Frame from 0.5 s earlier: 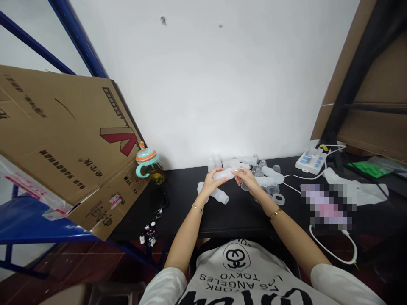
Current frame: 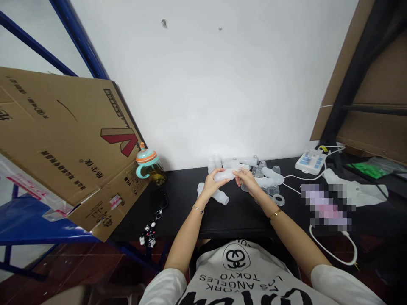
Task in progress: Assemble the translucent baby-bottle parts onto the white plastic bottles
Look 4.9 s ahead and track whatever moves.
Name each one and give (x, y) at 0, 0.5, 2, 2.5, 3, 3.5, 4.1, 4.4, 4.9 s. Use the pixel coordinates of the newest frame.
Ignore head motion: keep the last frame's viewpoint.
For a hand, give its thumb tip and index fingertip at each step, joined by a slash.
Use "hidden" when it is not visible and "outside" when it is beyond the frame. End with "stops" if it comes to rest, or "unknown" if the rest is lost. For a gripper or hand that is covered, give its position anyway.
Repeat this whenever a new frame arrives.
left hand: (230, 180)/(225, 171) (229, 180)/(226, 172) (217, 169)/(219, 178) (214, 171)/(216, 178) (214, 172)/(213, 180) (219, 172)/(219, 175) (228, 178)/(225, 172) (228, 180)/(227, 173) (228, 183)/(227, 180)
right hand: (232, 170)/(236, 174) (232, 170)/(236, 178) (230, 175)/(233, 174) (229, 175)/(233, 176) (230, 173)/(233, 176) (234, 169)/(234, 167) (231, 172)/(233, 167) (227, 177)/(230, 167) (227, 182)/(228, 172)

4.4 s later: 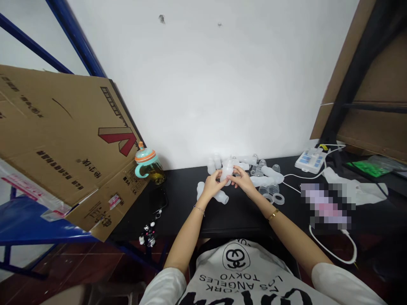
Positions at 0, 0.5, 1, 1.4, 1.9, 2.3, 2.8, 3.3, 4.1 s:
left hand: (228, 179)/(226, 172) (228, 182)/(227, 179) stops
right hand: (227, 177)/(230, 166) (226, 181)/(228, 171) (228, 183)/(227, 172) (228, 184)/(226, 173) (228, 184)/(226, 173) (229, 184)/(226, 172) (227, 181)/(227, 171) (226, 181)/(227, 171) (251, 166)/(250, 164)

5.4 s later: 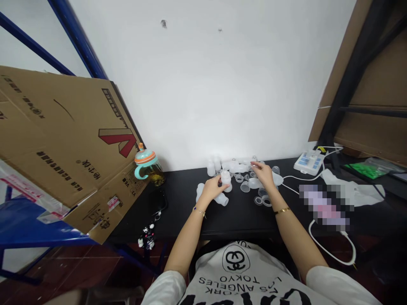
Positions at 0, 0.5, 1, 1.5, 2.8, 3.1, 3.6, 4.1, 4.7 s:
translucent bottle top piece: (255, 167) (255, 166) (255, 166) (256, 165) (251, 165) (247, 166) (243, 169) (242, 171) (239, 172)
left hand: (228, 185)/(224, 182) (228, 185)/(224, 182) (228, 185)/(224, 182) (228, 185)/(224, 182) (228, 185)/(224, 182) (228, 185)/(224, 181) (228, 184)/(224, 180) (222, 175)/(223, 174) (220, 174)/(222, 175)
right hand: (253, 167)/(250, 163) (255, 169)/(249, 159) (256, 168)/(249, 158) (254, 166)/(252, 158) (245, 163)/(249, 159) (243, 164)/(245, 162) (241, 165)/(241, 168) (240, 165)/(241, 173) (236, 168)/(237, 173)

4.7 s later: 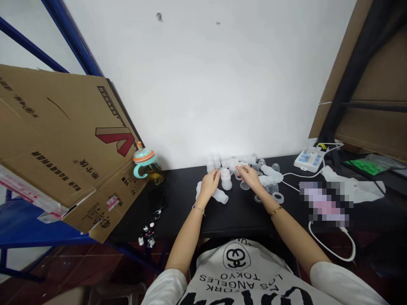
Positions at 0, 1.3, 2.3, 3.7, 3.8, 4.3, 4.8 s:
left hand: (219, 172)/(222, 173) (225, 176)/(222, 168) (226, 177)/(225, 169) (230, 183)/(228, 171) stops
right hand: (236, 166)/(237, 171) (234, 169)/(235, 169) (236, 166)/(237, 165) (233, 170)/(232, 163) stops

